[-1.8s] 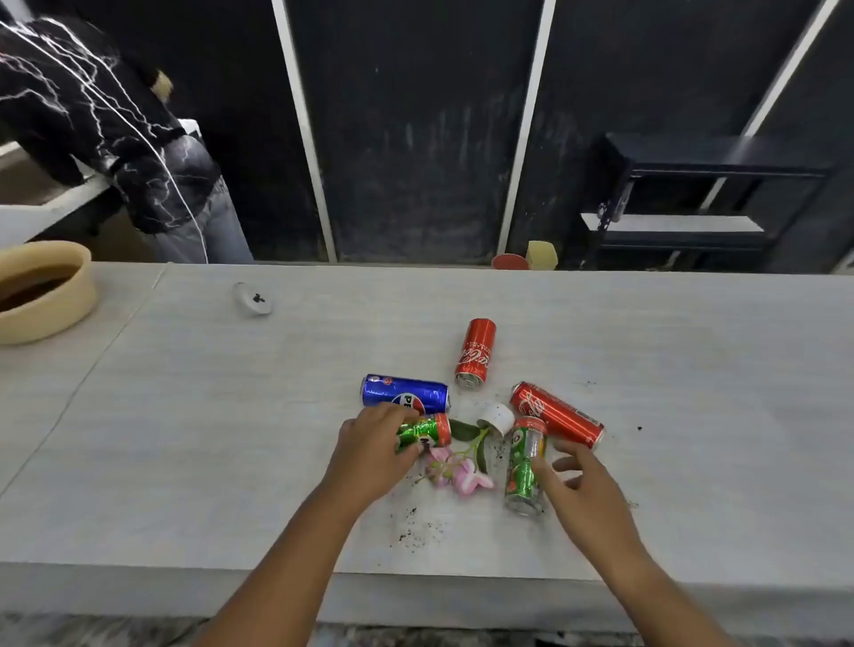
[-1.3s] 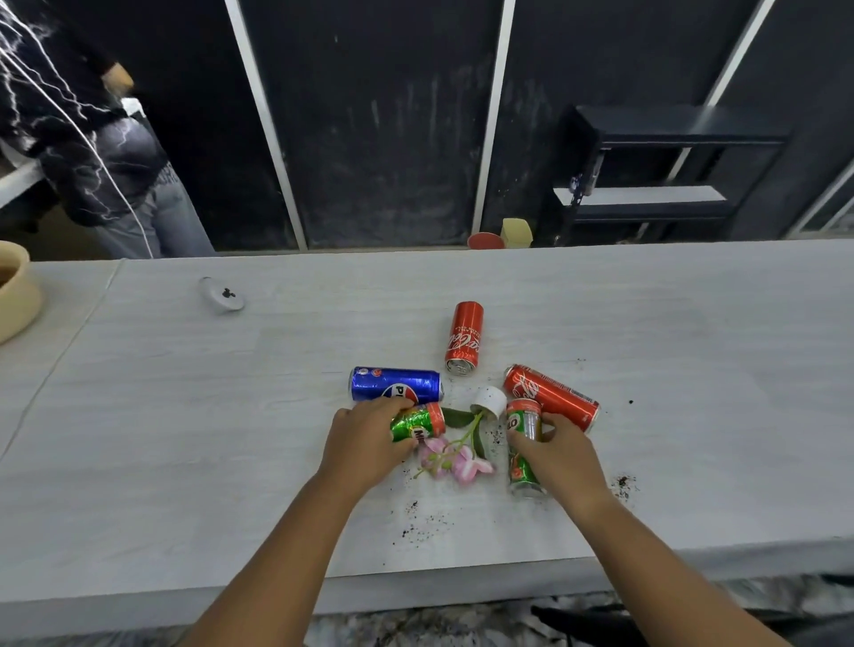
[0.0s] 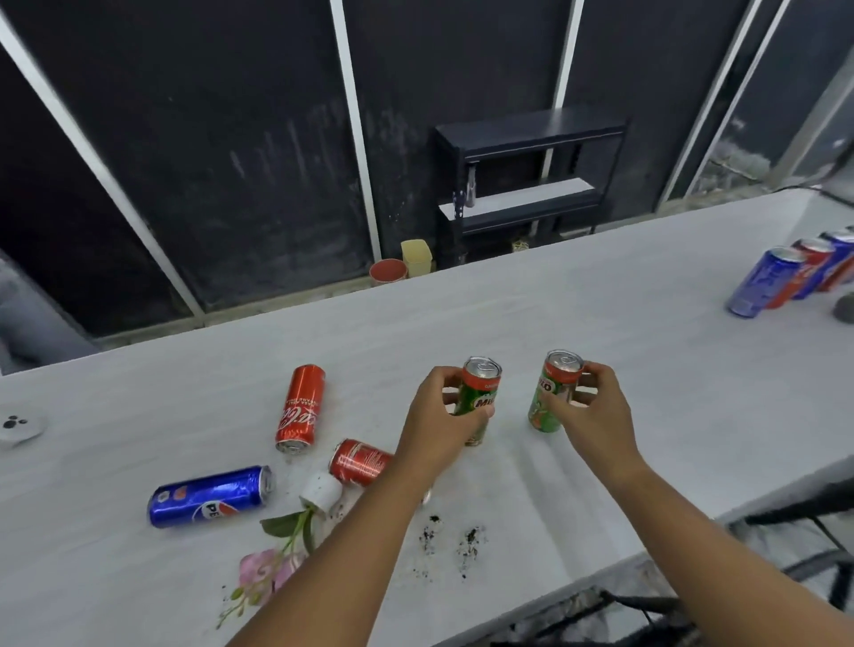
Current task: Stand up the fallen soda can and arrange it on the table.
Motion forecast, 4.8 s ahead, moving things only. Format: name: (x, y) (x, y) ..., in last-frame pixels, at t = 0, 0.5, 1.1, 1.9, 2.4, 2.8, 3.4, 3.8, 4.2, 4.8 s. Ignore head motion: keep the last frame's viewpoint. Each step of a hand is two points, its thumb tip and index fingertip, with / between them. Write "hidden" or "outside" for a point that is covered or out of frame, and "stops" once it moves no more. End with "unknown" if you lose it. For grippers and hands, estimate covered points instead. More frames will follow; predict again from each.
green Milo can: (476, 398) (520, 369) stops
green Milo can: (554, 391) (564, 367) (565, 357) stops
blue Pepsi can: (209, 496) (209, 496) (209, 496) (209, 496) (223, 493) (225, 490) (321, 430) (476, 425) (541, 416) (552, 414)
red Coca-Cola can: (367, 466) (367, 466) (367, 466) (367, 466) (361, 465) (359, 462) (446, 444) (561, 420) (599, 400) (604, 395)
left hand: (492, 405)/(469, 374) (536, 388)/(509, 358) (536, 391)/(513, 357) (309, 434)/(294, 404) (247, 518)/(238, 465) (235, 511)/(229, 471) (339, 429)/(314, 385) (490, 429)/(467, 386) (553, 429)/(530, 386) (563, 449)/(539, 402)
right hand: (545, 393)/(574, 365) (556, 378)/(580, 349) (550, 383)/(573, 355) (428, 464)/(435, 438) (347, 484)/(363, 437) (346, 478)/(366, 436) (434, 445)/(464, 400) (546, 423)/(586, 391) (582, 407)/(622, 375) (576, 423)/(605, 393)

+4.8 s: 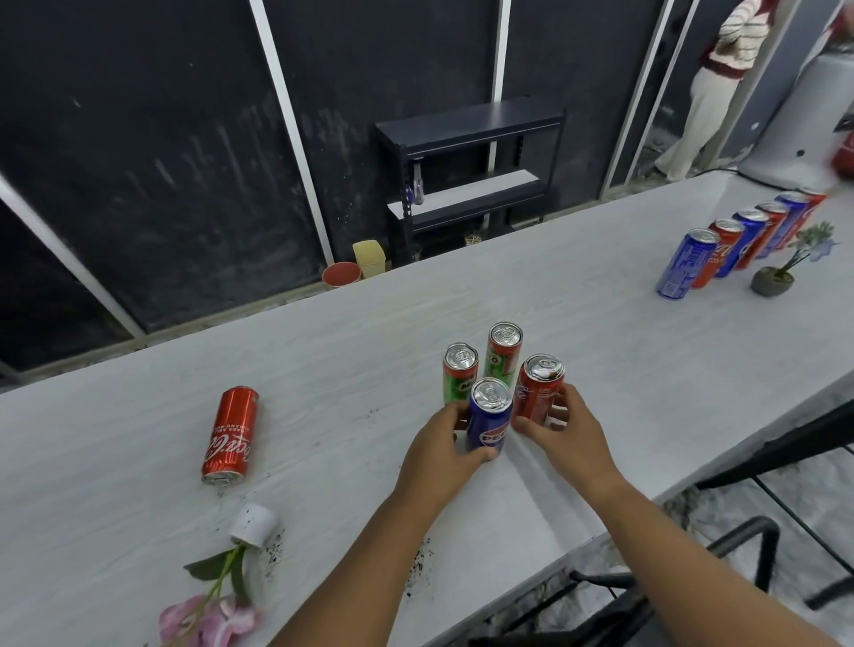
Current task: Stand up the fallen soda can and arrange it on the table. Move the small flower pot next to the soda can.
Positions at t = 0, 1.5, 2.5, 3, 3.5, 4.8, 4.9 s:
red Coca-Cola can: (229, 435) (239, 421) (440, 476) (516, 462) (560, 445) stops
left hand: (500, 450)/(476, 404) (251, 443)/(219, 424) (459, 490)/(439, 444) (455, 510)/(452, 470) (450, 517)/(451, 484) (86, 607)/(96, 581) (84, 611)/(93, 587)
right hand: (513, 422)/(540, 388) (489, 503)/(512, 470) (421, 515)/(443, 453) (487, 493)/(520, 453) (530, 468)/(570, 435) (263, 553)/(240, 503) (257, 548)/(224, 502)

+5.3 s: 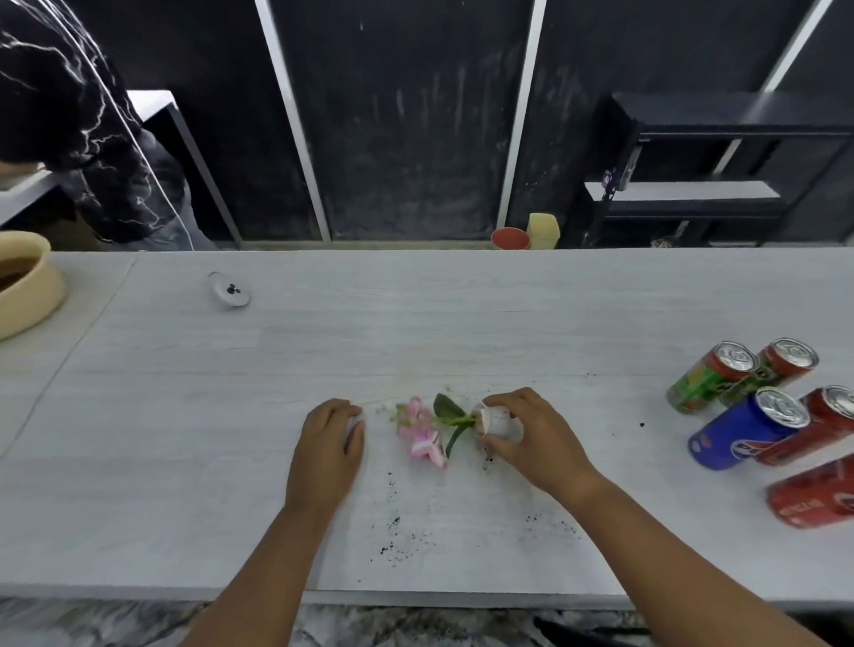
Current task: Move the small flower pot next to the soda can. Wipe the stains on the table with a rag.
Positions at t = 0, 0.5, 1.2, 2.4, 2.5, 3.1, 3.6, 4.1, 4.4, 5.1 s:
small white pot with pink flower: (463, 423) (480, 400) (557, 366) (627, 324) stops
left hand: (355, 427)/(356, 415) (355, 427)/(357, 415) (409, 434)/(402, 419) (403, 430)/(404, 418) (407, 431)/(408, 417) (569, 481)/(577, 466) outside outside outside outside
right hand: (483, 439)/(485, 404) (494, 433)/(498, 403) (547, 399)/(564, 385) (593, 405)/(600, 392) (578, 427)/(575, 424) (664, 519)/(677, 499) outside outside outside outside

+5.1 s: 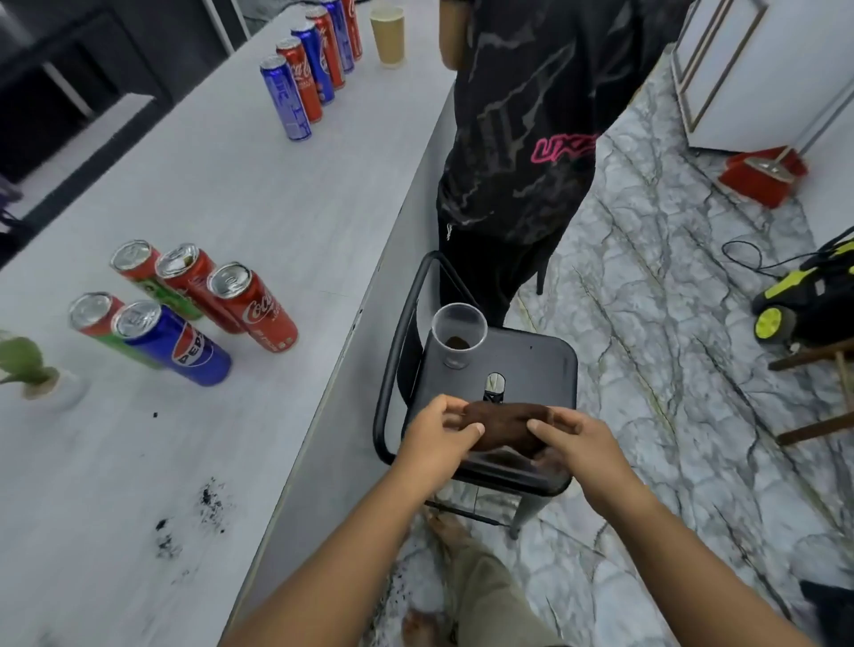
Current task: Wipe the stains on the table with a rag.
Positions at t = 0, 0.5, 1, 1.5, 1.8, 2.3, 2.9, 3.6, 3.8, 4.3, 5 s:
brown rag: (504, 427) (353, 426) (80, 576) outside outside outside outside outside outside outside outside
left hand: (479, 424)/(471, 410) (318, 433)/(310, 421) (29, 617)/(16, 609) outside outside outside outside outside outside outside outside
right hand: (532, 427)/(525, 417) (387, 405)/(380, 397) (124, 524)/(113, 512) outside outside outside outside outside outside outside outside

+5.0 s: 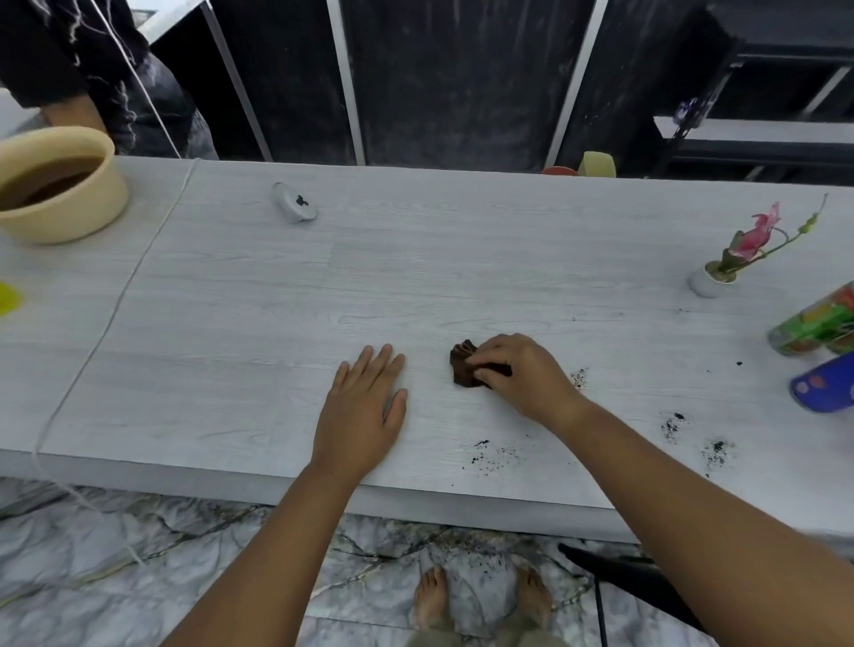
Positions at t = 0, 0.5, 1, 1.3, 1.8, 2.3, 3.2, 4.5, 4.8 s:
brown rag: (475, 365) (470, 399) (474, 479) (483, 461) (452, 433) (510, 436) (587, 340) (600, 416) (605, 500)
left hand: (398, 388)/(395, 353) (399, 388)/(396, 353) (398, 388)/(395, 353) (397, 388)/(394, 353) (397, 389)/(387, 354) (398, 389)/(387, 355) (471, 401)/(438, 362) stops
right hand: (480, 376)/(469, 364) (477, 405)/(465, 393) (481, 489)/(467, 474) (485, 456)/(474, 445) (458, 444)/(445, 431) (518, 442)/(503, 429) (590, 344)/(581, 330) (608, 430)/(596, 403) (616, 519)/(603, 492)

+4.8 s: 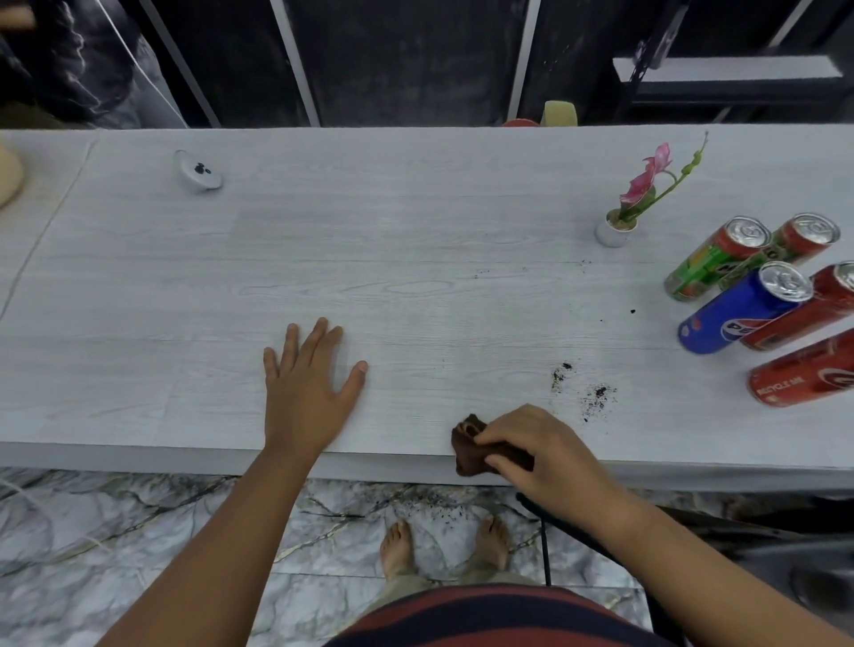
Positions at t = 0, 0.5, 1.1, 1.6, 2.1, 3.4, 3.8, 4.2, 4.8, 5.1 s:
brown rag: (480, 448) (562, 324) (522, 423) (519, 380) (459, 445) (626, 301) (591, 301) (560, 275) (477, 284) (498, 220)
left hand: (358, 363)/(334, 329) (358, 364)/(334, 329) (359, 364)/(334, 329) (358, 365)/(333, 330) (357, 364)/(333, 329) (355, 366)/(332, 329) (358, 361)/(334, 332) (364, 339)/(341, 314) stops
right hand: (490, 465)/(478, 441) (565, 334)/(556, 307) (524, 439)/(524, 419) (517, 376)/(521, 362) (463, 455)/(457, 440) (638, 295)/(635, 281) (604, 299)/(600, 288) (569, 270)/(567, 259) (484, 279)/(477, 272) (507, 211)/(498, 204)

